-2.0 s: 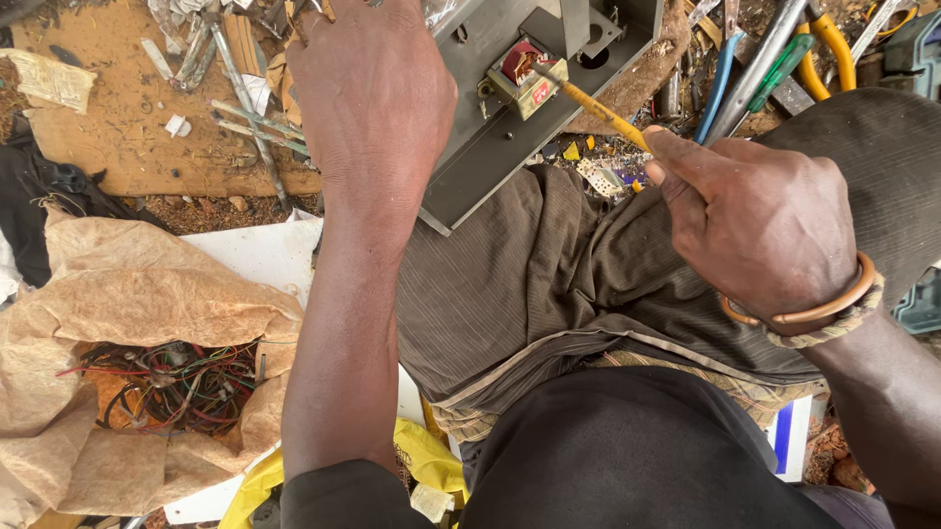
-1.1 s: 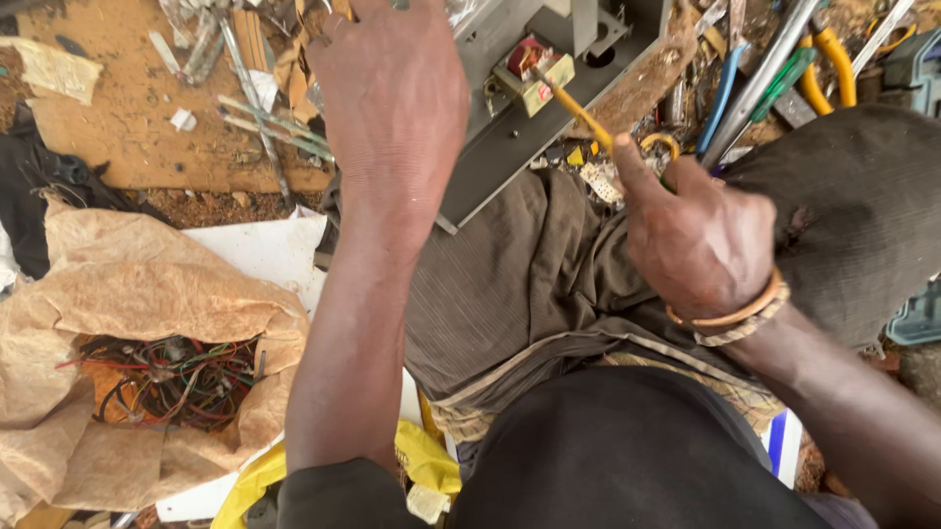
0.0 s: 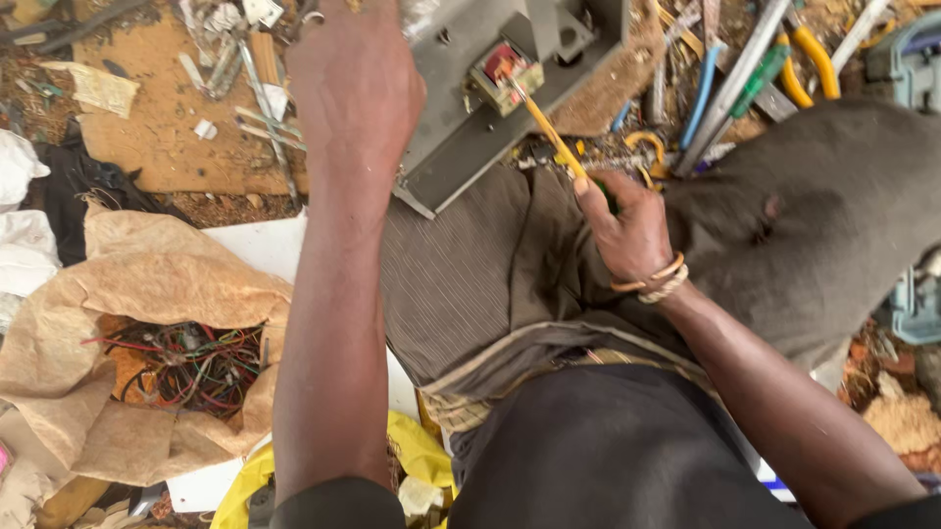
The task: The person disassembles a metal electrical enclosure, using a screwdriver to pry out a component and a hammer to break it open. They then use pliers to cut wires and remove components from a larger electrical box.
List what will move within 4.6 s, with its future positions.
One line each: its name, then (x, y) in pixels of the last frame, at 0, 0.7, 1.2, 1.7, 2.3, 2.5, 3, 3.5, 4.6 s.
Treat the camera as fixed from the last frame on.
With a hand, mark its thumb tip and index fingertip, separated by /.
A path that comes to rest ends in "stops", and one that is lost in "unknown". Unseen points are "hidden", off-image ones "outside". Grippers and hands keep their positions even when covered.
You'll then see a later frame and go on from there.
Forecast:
grey metal enclosure: (500, 88) (484, 93) (497, 71) (500, 90) (497, 103) (509, 106) outside outside (585, 34)
yellow screwdriver with green handle: (562, 150) (575, 138) (648, 167) (666, 131) (637, 136) (672, 163) (559, 28) (732, 153) (700, 79)
small red and yellow transformer: (506, 76) (506, 76) (506, 76) (523, 78) (546, 104) (561, 113) outside outside hidden
left hand: (372, 45)/(368, 5) (371, 34)/(370, 39) (386, 8)/(389, 12) outside/(394, 5) (387, 107)/(374, 98) (403, 126)/(399, 115) (527, 26)/(519, 43) outside (568, 64)/outside
right hand: (580, 181)/(585, 173) (600, 165)/(594, 164) (666, 210)/(676, 192) (621, 174)/(633, 181) (581, 167)/(605, 167) (587, 210)/(629, 208) (522, 113)/(536, 83) (658, 192)/(663, 190) (664, 145)/(692, 97)

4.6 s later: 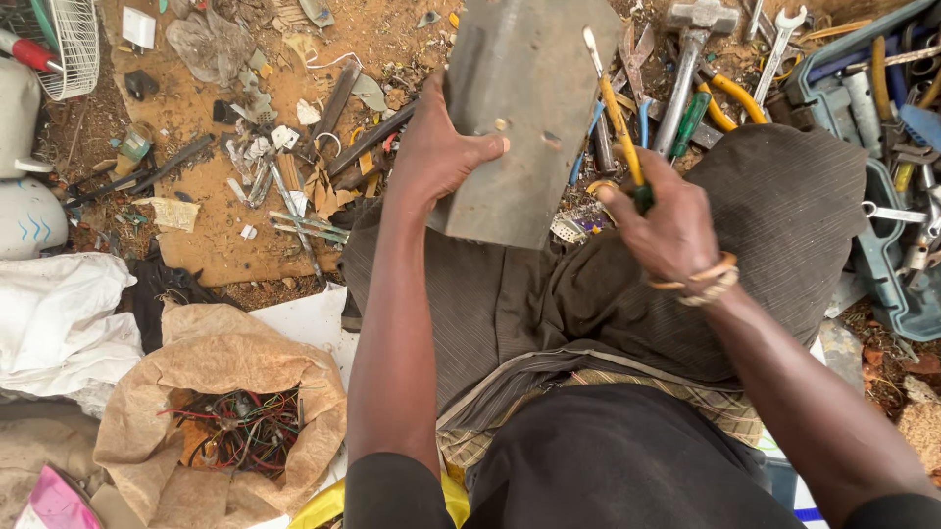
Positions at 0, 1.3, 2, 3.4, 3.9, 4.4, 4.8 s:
grey metal enclosure: (522, 118) (517, 130) (518, 121) (509, 144) (517, 146) (474, 84) (524, 91)
yellow screwdriver with green handle: (622, 135) (616, 170) (591, 179) (607, 154) (624, 145) outside outside
left hand: (509, 143)/(435, 66) (474, 75)/(452, 43) (502, 56)/outside (488, 123)/(462, 22) (492, 94)/(425, 29) (430, 113)/(386, 129) (451, 151)/(391, 131)
right hand: (604, 192)/(622, 150) (636, 220)/(642, 187) (613, 222)/(617, 192) (624, 199)/(629, 172) (637, 190)/(645, 164) (697, 27)/outside (677, 77)/(733, 23)

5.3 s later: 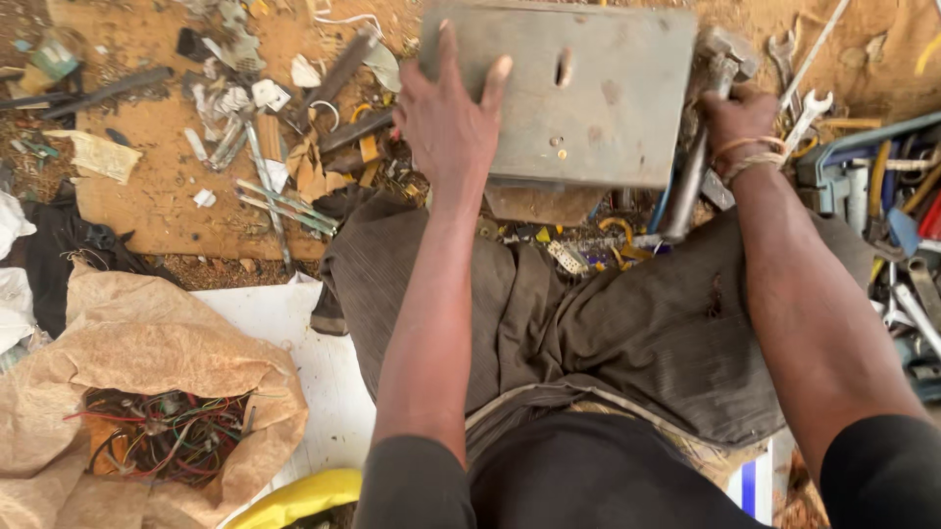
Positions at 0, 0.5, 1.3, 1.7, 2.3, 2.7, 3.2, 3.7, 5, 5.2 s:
grey metal enclosure: (559, 96) (561, 95) (549, 96) (542, 124) (560, 127) (551, 131) stops
steel hammer: (706, 125) (733, 177) (871, 299) (697, 205) (698, 236) (652, 237) (649, 231) (644, 231) (669, 245) (771, 237)
rusty metal chisel: (357, 129) (357, 129) (357, 129) (357, 129) (357, 129) (357, 129) (369, 124) (301, 143) (616, 108) (625, 114)
left hand: (502, 69)/(444, 27) (504, 109)/(460, 75) (519, 125)/(496, 69) (508, 131)/(495, 77) (511, 120)/(490, 64) (464, 102)/(441, 65) (375, 131)/(366, 104) (275, 123)/(252, 103) (620, 135)/(619, 79) (624, 141)/(627, 91)
right hand: (697, 83)/(706, 80) (749, 177)/(716, 194) outside/(896, 226) (752, 205)/(699, 242) (727, 249)/(679, 285) (675, 238)/(644, 275) (674, 236)/(642, 274) (666, 221)/(633, 260) (692, 236)/(653, 279) (788, 263)/(737, 283)

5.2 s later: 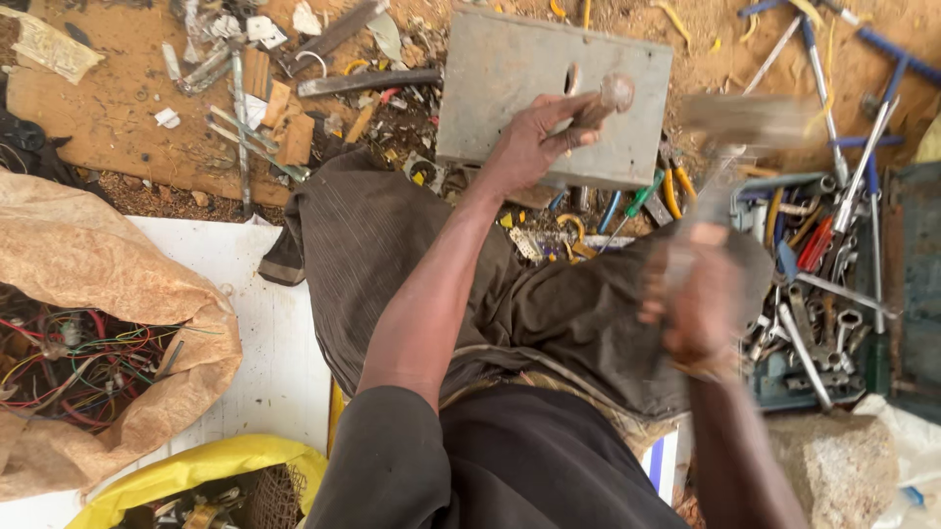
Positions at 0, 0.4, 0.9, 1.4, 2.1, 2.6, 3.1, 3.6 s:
grey metal enclosure: (553, 96) (553, 96) (553, 96) (553, 96) hidden hidden (444, 2) (358, 6)
steel hammer: (706, 213) (768, 209) (798, 234) (641, 254) (537, 293) stops
rusty metal chisel: (600, 107) (605, 114) (563, 73) (372, 44) hidden hidden hidden hidden
left hand: (591, 142)/(597, 102) (596, 148)/(603, 110) (569, 102)/(575, 73) (396, 79)/(388, 53) (542, 164)/(521, 105) (550, 194)/(527, 143) (507, 65)/(432, 3) (390, 36)/outside
right hand: (713, 248)/(671, 267) (758, 223)/(712, 253) (794, 289)/(725, 305) (636, 280)/(614, 303) (557, 242)/(544, 254) (538, 173)/(518, 192) outside/(500, 24) (532, 167)/(516, 163)

